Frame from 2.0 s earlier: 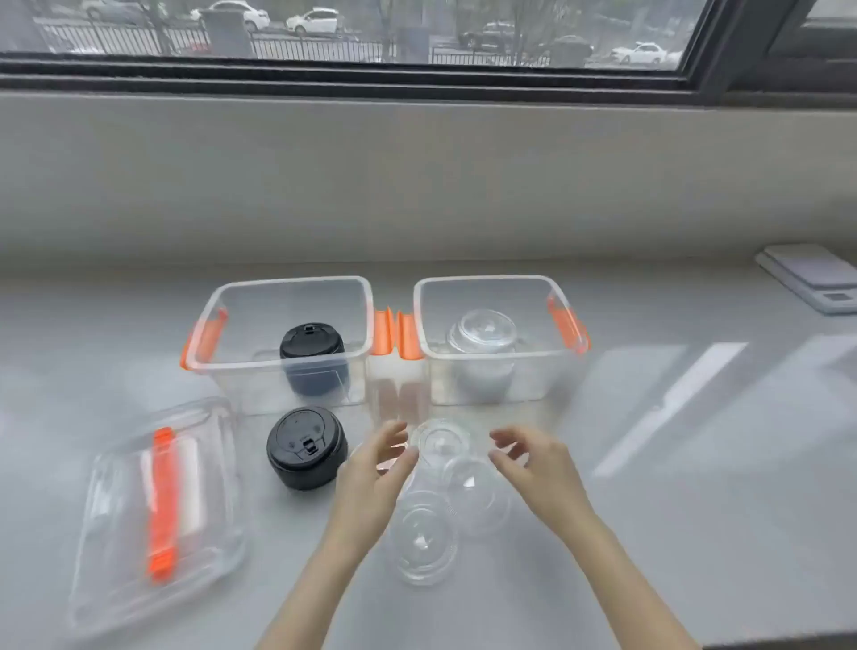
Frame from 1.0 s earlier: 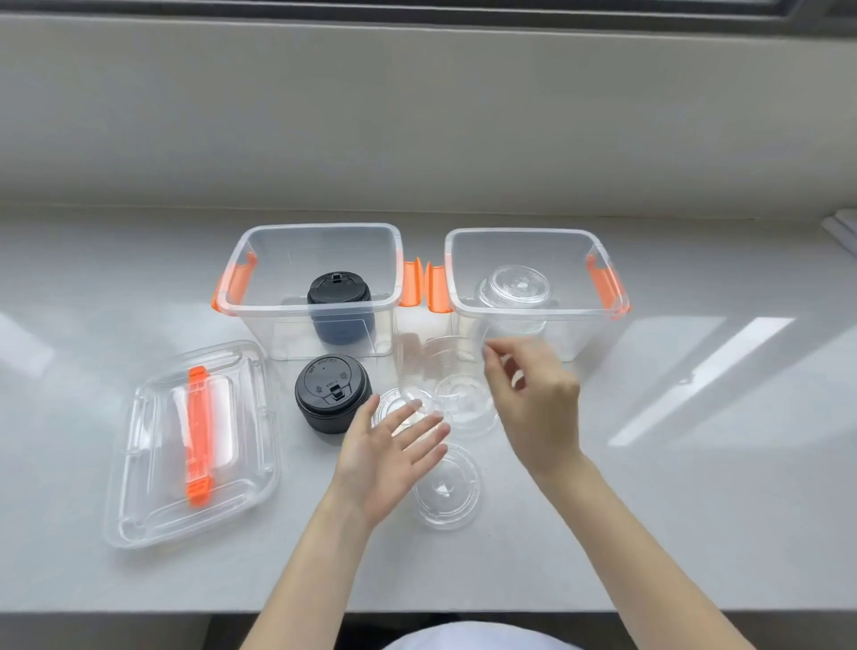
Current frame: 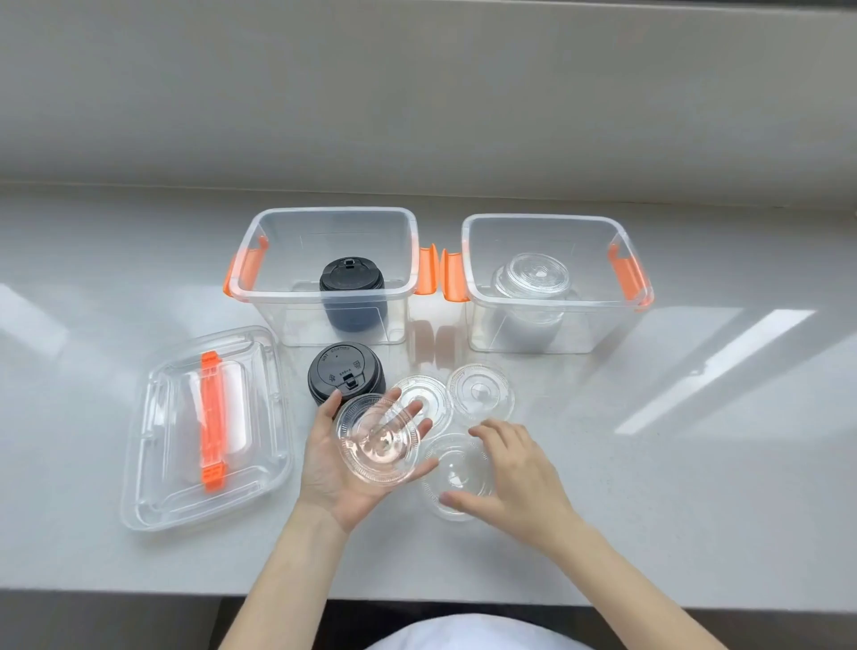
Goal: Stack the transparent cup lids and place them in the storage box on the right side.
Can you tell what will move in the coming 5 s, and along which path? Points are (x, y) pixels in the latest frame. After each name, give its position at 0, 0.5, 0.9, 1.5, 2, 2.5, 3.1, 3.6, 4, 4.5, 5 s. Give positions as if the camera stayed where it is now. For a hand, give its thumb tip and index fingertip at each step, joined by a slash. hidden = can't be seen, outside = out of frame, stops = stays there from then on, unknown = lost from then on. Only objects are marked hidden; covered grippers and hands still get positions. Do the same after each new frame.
transparent cup lid: (378, 438) (357, 454) (409, 438) hidden hidden hidden hidden hidden hidden hidden hidden
transparent cup lid: (457, 476) (454, 458) (423, 430) (403, 433) (405, 432) hidden hidden hidden hidden hidden hidden
transparent cup lid: (479, 394) (479, 394) (479, 394) (479, 394) (499, 386) (424, 423) (363, 434) (360, 442) hidden hidden hidden
transparent cup lid: (420, 406) (420, 406) (420, 406) (420, 406) (420, 406) (420, 406) (420, 406) (427, 401) (421, 413) (473, 369) (556, 242)
left hand: (353, 388)/(408, 391) (337, 414)/(386, 408) (391, 389)/(442, 396) (383, 392)/(435, 390) (378, 395)/(421, 394) (393, 380)/(427, 387) (347, 398)/(386, 398) (338, 406)/(384, 398) (391, 378)/(440, 381) (446, 336)/(488, 338) (530, 220)/(534, 222)
right hand: (441, 495)/(468, 430) (433, 492)/(455, 418) (405, 482)/(420, 399) (521, 364)/(522, 362) (529, 361)/(529, 367) (444, 408)/(442, 408) (446, 371)/(447, 364) (460, 372)/(456, 374) (444, 405)/(450, 401) (510, 359)/(510, 353) (592, 242)/(590, 244)

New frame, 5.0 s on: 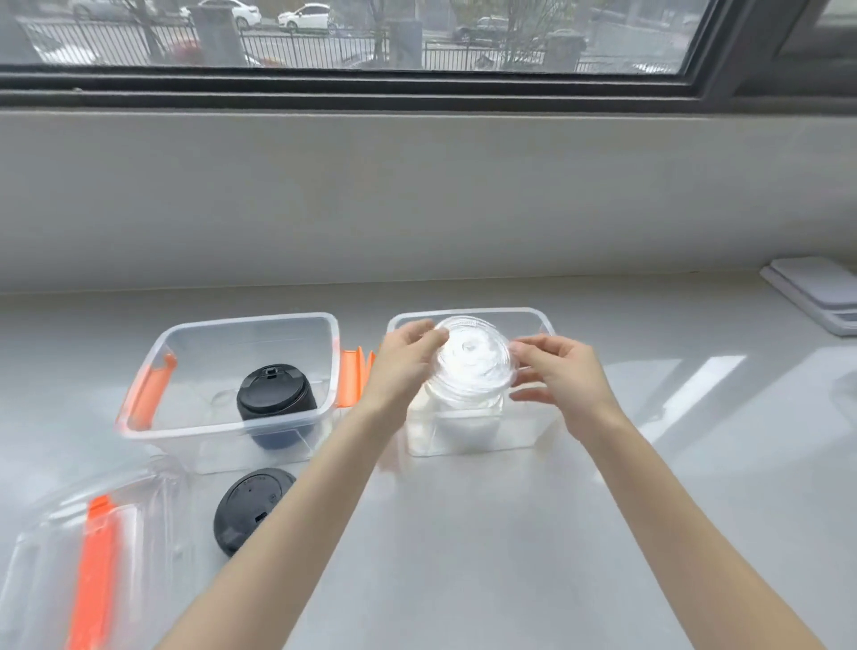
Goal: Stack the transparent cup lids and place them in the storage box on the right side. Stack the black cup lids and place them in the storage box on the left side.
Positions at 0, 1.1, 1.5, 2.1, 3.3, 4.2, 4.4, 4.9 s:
stack of black cup lids: (253, 508) (253, 508) (253, 508) (264, 516) (253, 357) (266, 374) stops
left hand: (446, 330)/(453, 329) (433, 324)/(433, 315) (246, 461)/(260, 432) (241, 521)/(249, 501) (229, 342)/(241, 348) (248, 361)/(256, 380) (249, 368)/(254, 384) (243, 359)/(244, 365)
right hand: (511, 349)/(508, 351) (465, 324)/(464, 312) (339, 428)/(319, 428) (293, 497)/(303, 485) (276, 329)/(298, 360) (283, 346)/(295, 365) (279, 352)/(293, 372) (280, 332)/(295, 344)

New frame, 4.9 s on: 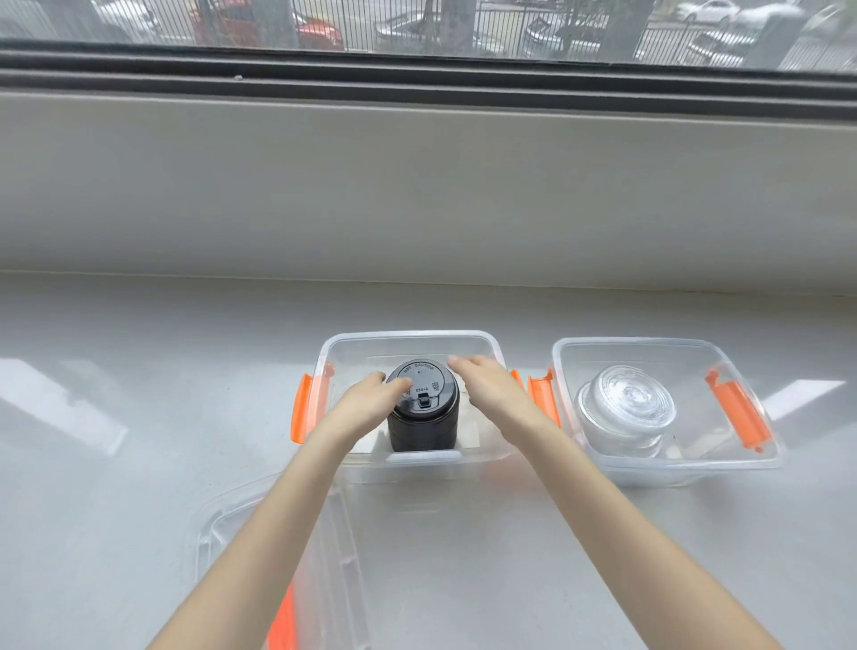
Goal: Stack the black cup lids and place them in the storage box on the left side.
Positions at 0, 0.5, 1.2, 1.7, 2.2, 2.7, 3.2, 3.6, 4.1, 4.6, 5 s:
left hand: (407, 377)/(394, 378) (598, 372)/(617, 371) (627, 378)/(600, 378) (635, 378)/(611, 379) (614, 375)/(584, 375) (627, 377)/(606, 380) (619, 380)/(590, 379) (626, 381)/(613, 388) (628, 388)/(594, 395) (627, 387)/(596, 390) (637, 380)/(603, 377)
right hand: (450, 354)/(450, 362) (659, 351)/(634, 347) (665, 402)/(670, 407) (664, 397)/(666, 407) (645, 396)/(642, 401) (665, 398)/(649, 392) (655, 398)/(646, 397) (657, 394)/(647, 387) (645, 402)/(642, 410) (639, 400)/(645, 405) (653, 387)/(656, 397)

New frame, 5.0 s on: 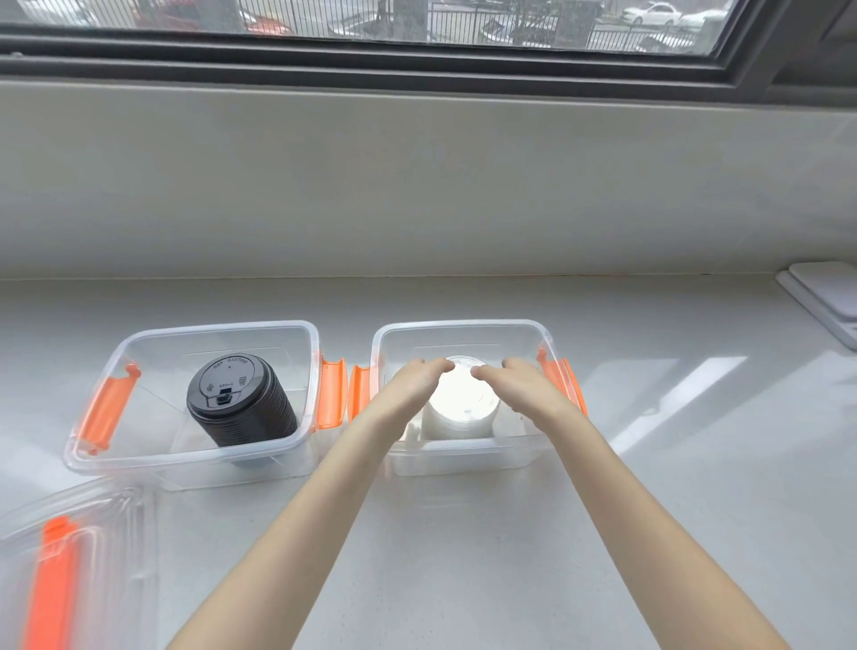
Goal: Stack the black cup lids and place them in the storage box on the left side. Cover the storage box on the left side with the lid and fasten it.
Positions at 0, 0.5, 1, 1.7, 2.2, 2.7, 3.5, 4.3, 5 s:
clear box lid with orange handle: (52, 584) (52, 584) (52, 584) (9, 633) outside (142, 364) (196, 387) stops
left hand: (450, 362)/(437, 362) (168, 419)/(192, 408) outside outside outside (9, 341)/(39, 346) (88, 416)/(85, 388) (81, 410)/(72, 405) (74, 403)/(80, 385)
right hand: (474, 368)/(487, 379) (257, 409)/(239, 413) (123, 566)/(133, 566) (100, 561)/(107, 530) outside (111, 432)/(86, 401) (178, 467)/(158, 447) (283, 385)/(342, 368) (274, 389)/(298, 376)

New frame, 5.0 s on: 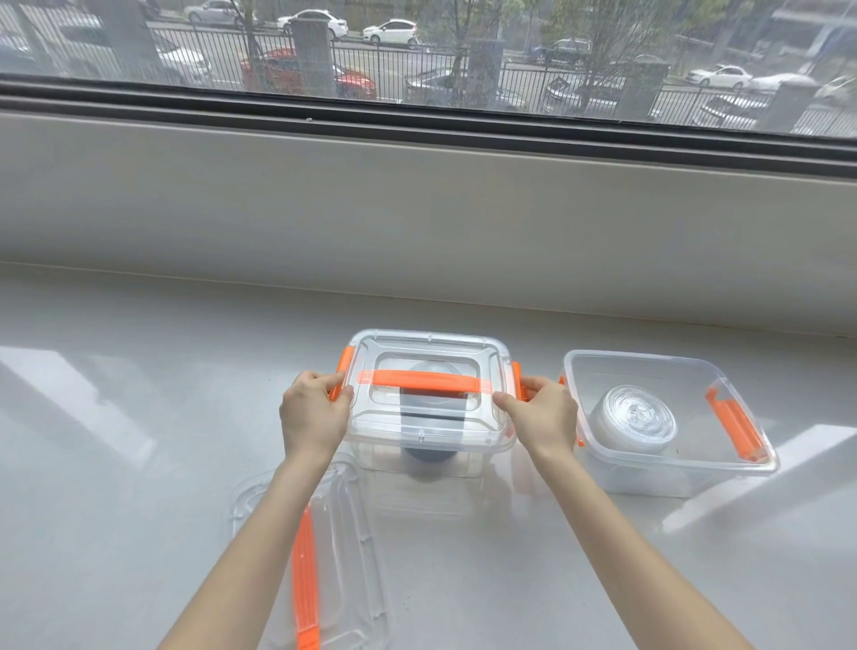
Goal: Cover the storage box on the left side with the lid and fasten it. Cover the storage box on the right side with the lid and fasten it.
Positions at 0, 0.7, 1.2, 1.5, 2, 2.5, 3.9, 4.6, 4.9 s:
clear box lid with orange handle: (307, 563) (307, 563) (306, 576) (294, 573) (414, 444) (706, 372) (658, 406) stops
left hand: (346, 384)/(342, 371) (342, 384)/(337, 369) (221, 575)/(224, 542) (196, 576)/(204, 537) (317, 447)/(303, 410) (567, 331)/(580, 339) (596, 416)/(530, 388) (586, 406)/(576, 423) (587, 406)/(580, 424)
right hand: (496, 392)/(508, 384) (504, 384)/(509, 373) (371, 545)/(374, 552) (370, 541)/(364, 529) (497, 427)/(492, 401) (754, 430)/(737, 392) (753, 417)/(761, 398) (745, 431)/(737, 428) (746, 427)/(735, 415)

